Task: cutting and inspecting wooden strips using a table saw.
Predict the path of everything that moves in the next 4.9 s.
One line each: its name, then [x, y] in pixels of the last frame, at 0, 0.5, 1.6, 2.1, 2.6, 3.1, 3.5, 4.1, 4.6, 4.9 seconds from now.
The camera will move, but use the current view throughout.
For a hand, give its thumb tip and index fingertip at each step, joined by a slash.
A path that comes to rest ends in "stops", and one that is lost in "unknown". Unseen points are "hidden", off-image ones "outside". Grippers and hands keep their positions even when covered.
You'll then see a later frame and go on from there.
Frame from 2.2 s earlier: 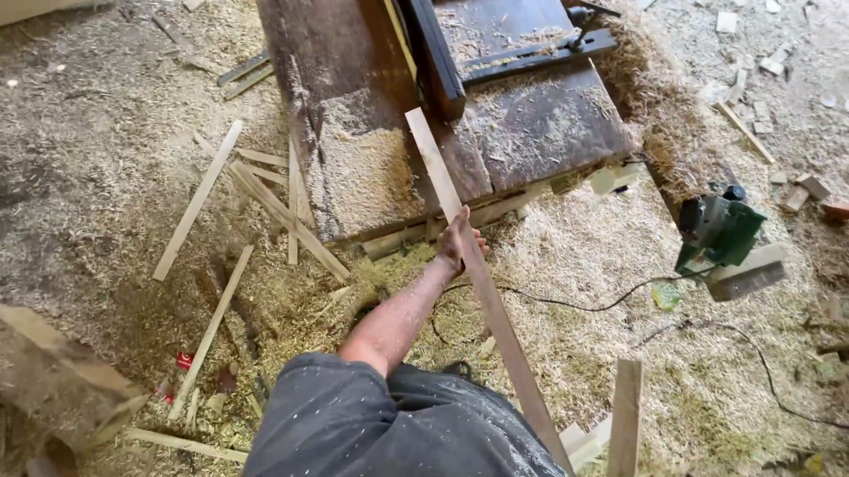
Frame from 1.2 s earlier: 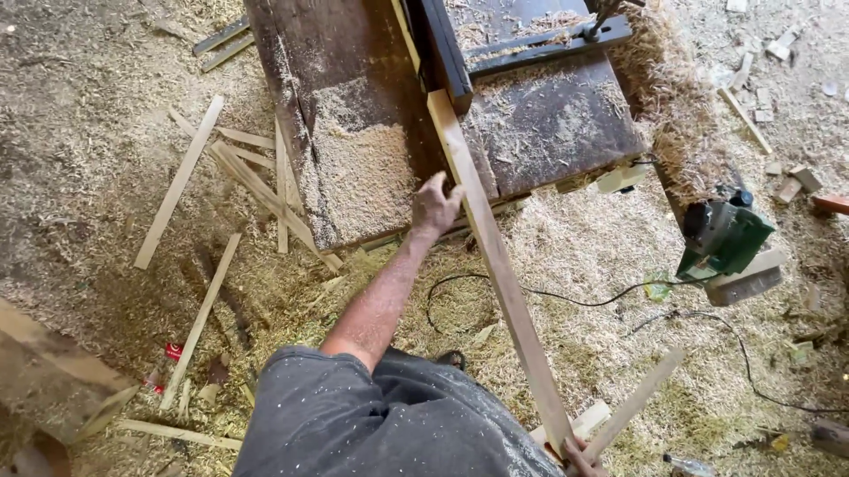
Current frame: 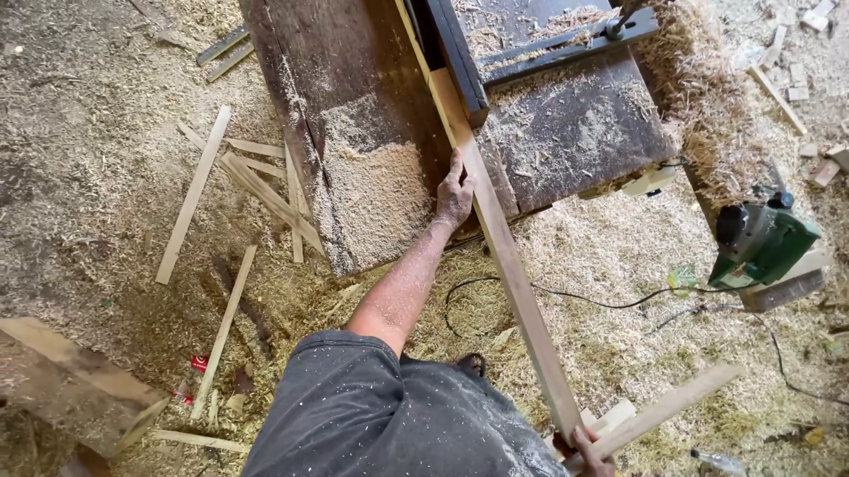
long wooden batten: [507, 258] [506, 250] [495, 222] [490, 201] [487, 175] [472, 147] [467, 128] [450, 98] [443, 86] [441, 77]
thin wooden push stick: [646, 419] [639, 422] [589, 373] [596, 366] [580, 326] [558, 289] [552, 277] [535, 264] [523, 241] [510, 234]
left hand: [473, 173]/[453, 143] [471, 166]/[455, 137] [460, 135]/[443, 111] [489, 191]/[462, 165] [486, 161]/[460, 138] [496, 185]/[467, 159] [494, 177]/[469, 160] [498, 204]/[469, 174] [493, 185]/[467, 163] [486, 170]/[461, 146]
right hand: [577, 430]/[575, 423] [578, 426]/[575, 420] [565, 378]/[569, 391] [572, 362]/[580, 383] [555, 325]/[566, 335] [536, 295]/[543, 301] [534, 283]/[542, 287] [520, 264]/[526, 262] [509, 241]/[520, 238] [498, 218]/[521, 213]

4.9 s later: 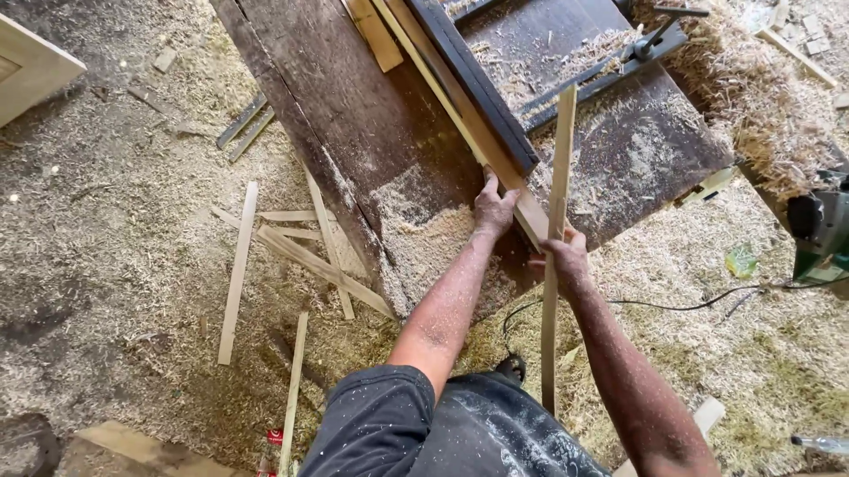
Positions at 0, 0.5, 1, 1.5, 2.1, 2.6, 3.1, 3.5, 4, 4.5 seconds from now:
long wooden batten: [458, 103] [459, 104] [473, 128] [479, 141] [468, 129] [458, 97] [423, 60] outside outside outside
thin wooden push stick: [554, 252] [534, 228] [606, 363] [592, 356] [561, 317] [552, 283] [549, 253] [505, 95] [426, 134] [433, 155]
thin wooden offcut: [373, 33] [373, 33] [373, 33] [373, 33] [373, 33] [373, 33] [373, 33] [373, 33] [373, 33] [243, 81]
thin wooden offcut: hidden hidden hidden hidden hidden [441, 93] [441, 93] [441, 93] [369, 64] [343, 130]
left hand: [518, 189]/[487, 167] [519, 204]/[487, 180] [521, 203]/[485, 174] [507, 194]/[491, 189] [487, 189]/[479, 199] [365, 203]/[341, 207] [375, 197]/[334, 207] [371, 194]/[330, 201] [361, 187]/[324, 197] [340, 175]/[310, 186]
right hand: [541, 239]/[561, 227] [524, 216]/[538, 202] [604, 361]/[595, 353] [587, 339]/[575, 315] [555, 303]/[548, 285] [543, 265]/[543, 245] [528, 208]/[529, 205] [423, 17]/[434, 19] [337, 48]/[344, 33] [357, 108]/[353, 97]

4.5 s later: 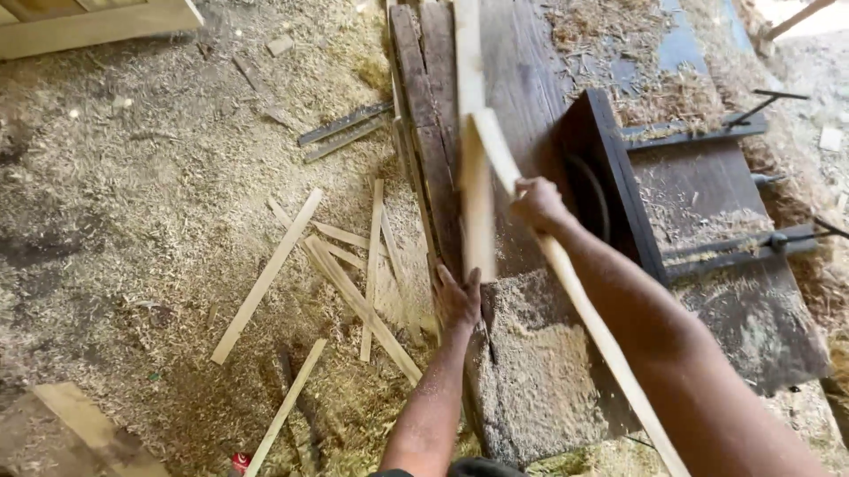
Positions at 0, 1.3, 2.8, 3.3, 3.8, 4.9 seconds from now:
thin wooden push stick: [573, 285] outside outside hidden hidden outside
thin wooden offcut: [474, 179] hidden hidden hidden [451, 294] [451, 294]
thin wooden offcut: [479, 219] hidden hidden hidden [408, 310] [408, 310]
long wooden batten: hidden outside outside outside outside [633, 418]
left hand: [477, 270]/[433, 262] outside outside outside [661, 446]/[648, 438] [629, 328]/[618, 307]
right hand: [512, 211]/[510, 200] outside outside unknown

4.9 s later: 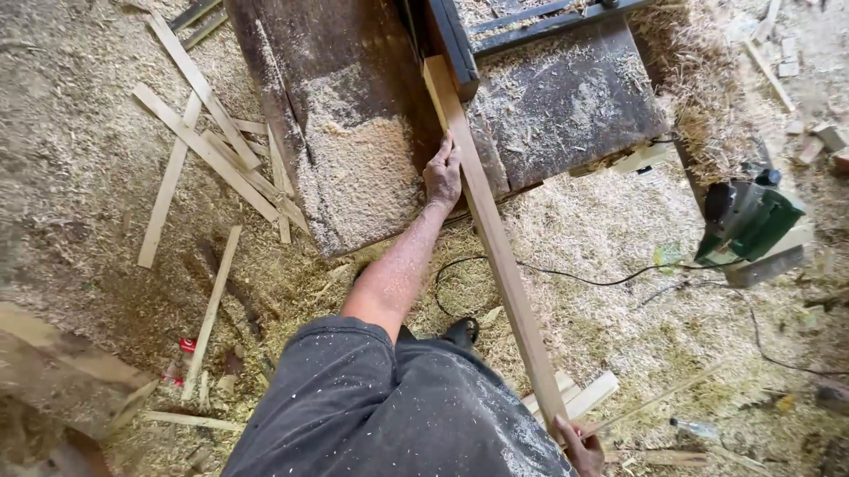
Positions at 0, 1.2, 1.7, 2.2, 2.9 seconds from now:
thin wooden push stick: [643, 404] hidden hidden [688, 374] [642, 348]
long wooden batten: [496, 245] [498, 228] [493, 208] [509, 222] [495, 210]
left hand: [456, 147]/[447, 130] [454, 147]/[439, 126] [459, 142]/[446, 124] [453, 132]/[442, 116] [473, 174]/[445, 148]

